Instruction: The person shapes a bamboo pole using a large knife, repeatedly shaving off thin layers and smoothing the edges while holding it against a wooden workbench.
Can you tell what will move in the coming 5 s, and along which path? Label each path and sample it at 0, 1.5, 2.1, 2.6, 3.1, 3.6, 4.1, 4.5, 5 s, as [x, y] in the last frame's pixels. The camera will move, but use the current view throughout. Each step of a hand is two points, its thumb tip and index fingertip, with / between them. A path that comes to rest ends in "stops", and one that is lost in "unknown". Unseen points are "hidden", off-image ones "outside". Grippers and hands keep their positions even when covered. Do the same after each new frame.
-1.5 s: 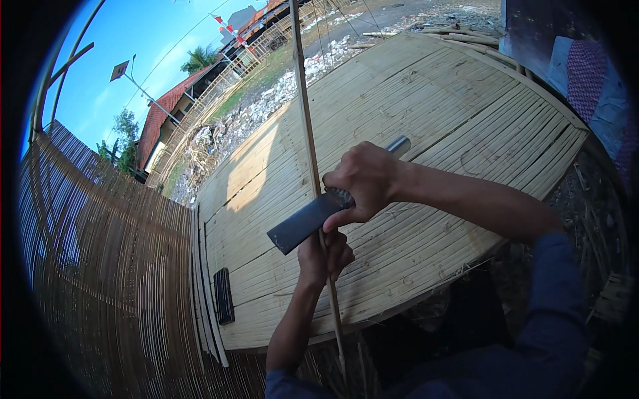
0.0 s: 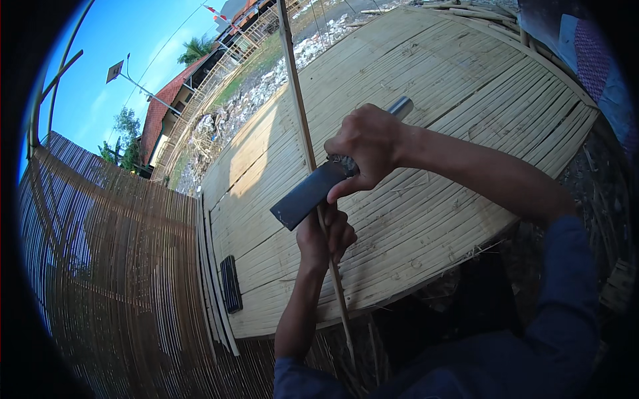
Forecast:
long bamboo strip: [310, 155] [314, 149] [313, 135] [310, 132] [310, 131] [311, 130] [311, 126] [314, 130] [311, 121]
large knife with metal handle: [339, 168] [339, 174] [344, 152] [343, 143] [345, 142] [342, 140] [342, 136] [342, 148] [346, 126]
left hand: [300, 189]/[327, 216] [311, 194]/[334, 219] [309, 186]/[334, 215] [308, 190]/[334, 219] [308, 191]/[334, 218] [307, 193]/[333, 223] stops
right hand: [332, 200]/[359, 154] [333, 201]/[360, 156] [334, 182]/[362, 140] [332, 173]/[361, 134] [332, 175]/[361, 133] [326, 172]/[359, 133] [327, 168]/[358, 127] [330, 178]/[357, 133] [333, 165]/[361, 122]

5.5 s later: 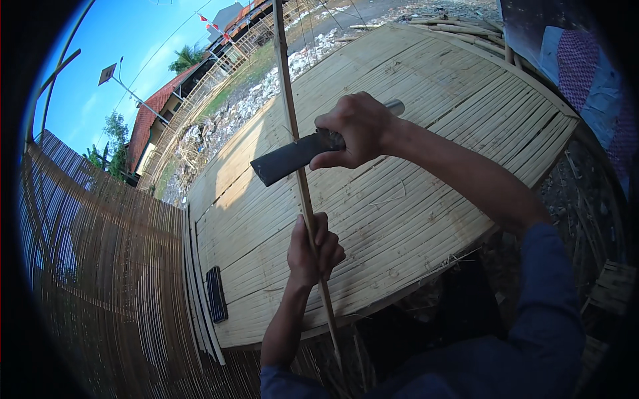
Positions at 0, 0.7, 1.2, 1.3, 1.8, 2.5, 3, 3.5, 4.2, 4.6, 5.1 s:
long bamboo strip: [295, 136] [311, 160] [312, 145] [318, 123] [325, 119] [327, 134] [332, 131] [338, 132] [324, 117] [294, 129] [331, 209]
large knife with metal handle: [327, 142] [331, 133] [337, 121] [341, 133] [348, 132] [353, 110] [356, 107] [363, 92] [398, 43] [376, 56] [425, 90]
left hand: [294, 210]/[319, 240] [303, 208]/[327, 236] [310, 206]/[332, 234] [313, 208]/[336, 238] [320, 207]/[342, 236] [324, 208]/[345, 237] [328, 209]/[347, 239] [331, 213]/[348, 243] [324, 212]/[331, 237] [321, 238]/[310, 251] [357, 333]/[346, 327]
right hand: [316, 180]/[344, 139] [318, 167]/[344, 136] [323, 144]/[354, 120] [328, 149]/[355, 123] [333, 146]/[354, 121] [333, 130]/[358, 110] [334, 119]/[358, 107] [337, 99]/[364, 92] [387, 25]/[392, 60] [354, 52]/[374, 69] [399, 118]/[408, 113]

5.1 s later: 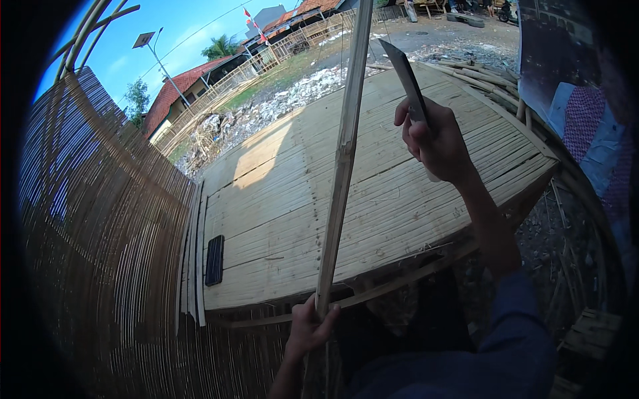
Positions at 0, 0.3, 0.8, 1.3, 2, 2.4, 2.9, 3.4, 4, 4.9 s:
long bamboo strip: [339, 195] [375, 229] [382, 237] [391, 244] [399, 253] [405, 256] [408, 254] [409, 254] [403, 255] [407, 266]
large knife with metal handle: [419, 115] [442, 295] [450, 306] [446, 313] [399, 330] [399, 329] [404, 331] [405, 339] [410, 329] [405, 336]
left hand: [339, 302]/[331, 296] [364, 317]/[358, 311] [374, 315]/[374, 315] [376, 326]/[377, 321] [371, 329]/[381, 337] [371, 336]/[381, 350] [374, 333]/[381, 347] [379, 333]/[385, 347] [379, 333]/[387, 342] [383, 339]/[388, 339]
right hand: [400, 126]/[408, 128] [424, 322]/[441, 281] [436, 317]/[447, 291] [458, 306]/[438, 296] [390, 344]/[405, 319] [393, 341]/[403, 321] [389, 341]/[398, 319] [392, 345]/[405, 336] [393, 345]/[417, 326] [386, 356]/[412, 331]

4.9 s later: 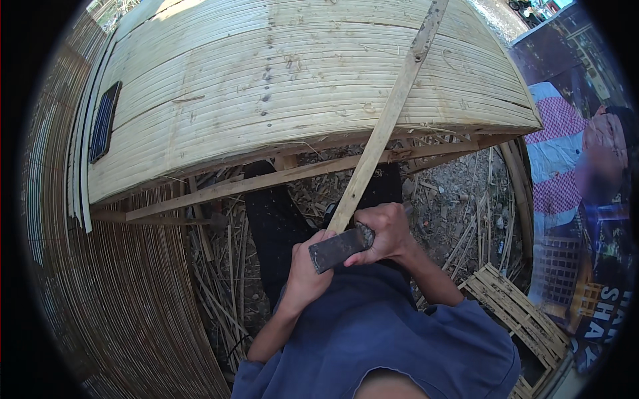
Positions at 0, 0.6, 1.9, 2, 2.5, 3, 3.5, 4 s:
long bamboo strip: [375, 145] [356, 150] [351, 139] [351, 138] [347, 137] stops
large knife with metal handle: [359, 238] [348, 248] [357, 219] [358, 218] [346, 226] [340, 233] [341, 237] [346, 232]
left hand: [331, 240]/[336, 240] [323, 240]/[330, 246] [314, 231]/[316, 255] [314, 232]/[315, 255] [308, 232]/[312, 249] [307, 240]/[315, 235] [313, 235]/[319, 237] [311, 231]/[317, 242]
right hand: [339, 265]/[364, 232] [332, 265]/[358, 235] [337, 241]/[362, 218] [338, 236]/[361, 216] [329, 250]/[357, 221] [323, 257]/[353, 228] [323, 260]/[353, 230] [329, 248]/[359, 221]

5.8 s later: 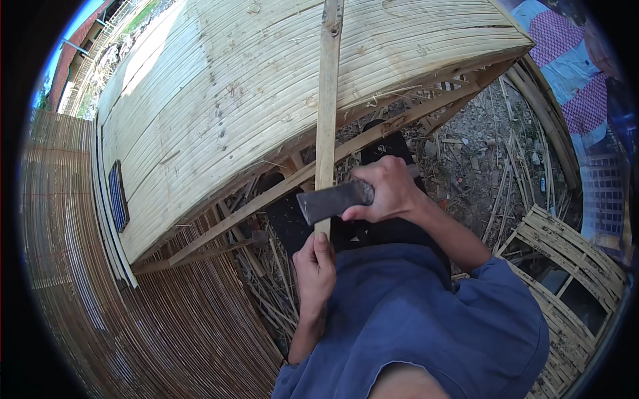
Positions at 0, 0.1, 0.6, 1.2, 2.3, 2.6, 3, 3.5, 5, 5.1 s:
long bamboo strip: [326, 130] [326, 128] [331, 125] [324, 132] [324, 137] [323, 136] [335, 130] [336, 117] [313, 119] [309, 120]
large knife with metal handle: [359, 194] [361, 194] [365, 169] [379, 182] [352, 229] [350, 232] [354, 225] [355, 230] [344, 224] [341, 227]
left hand: [318, 228]/[328, 250] [321, 232]/[331, 251] [321, 233]/[332, 254] [329, 241]/[325, 244] [314, 236]/[332, 248] [314, 236]/[336, 250] [318, 245]/[330, 249] [326, 241]/[335, 248] [317, 242]/[327, 247] [308, 243]/[324, 248]
right hand: [339, 226]/[363, 192] [340, 214]/[362, 183] [342, 191]/[366, 180] [367, 198]/[373, 193] [347, 247]/[344, 212] [338, 258]/[345, 219] [341, 253]/[352, 216] [346, 256]/[352, 218] [329, 253]/[352, 215] [331, 248]/[354, 207]

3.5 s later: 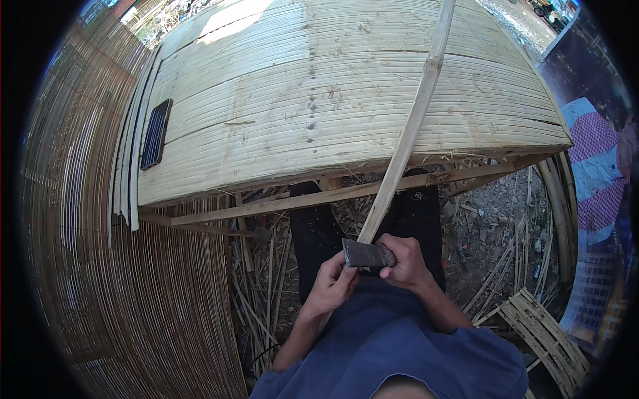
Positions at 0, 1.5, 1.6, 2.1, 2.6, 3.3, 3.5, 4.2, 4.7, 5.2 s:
long bamboo strip: [402, 155] [380, 148] [378, 147] [369, 150] [362, 148] [365, 149] [367, 148] [367, 150] [371, 152] [375, 149]
large knife with metal handle: [383, 256] [377, 248] [374, 250] [375, 241] [371, 238] [380, 219] [377, 227] [382, 224] [393, 236] [465, 221]
left hand: [355, 258]/[359, 267] [343, 257]/[351, 264] [337, 255]/[349, 264] [329, 249]/[339, 265] [325, 249]/[341, 261] [328, 250]/[341, 268] [328, 250]/[340, 268] [330, 254]/[337, 273] [340, 252]/[347, 265] [337, 248]/[346, 263]
right hand: [373, 276]/[381, 246] [357, 270]/[384, 243] [361, 265]/[389, 237] [358, 258]/[387, 230] [358, 253]/[389, 226] [359, 244]/[386, 223] [361, 243]/[387, 222] [369, 232]/[389, 229] [380, 244]/[388, 230] [453, 211]/[463, 201]

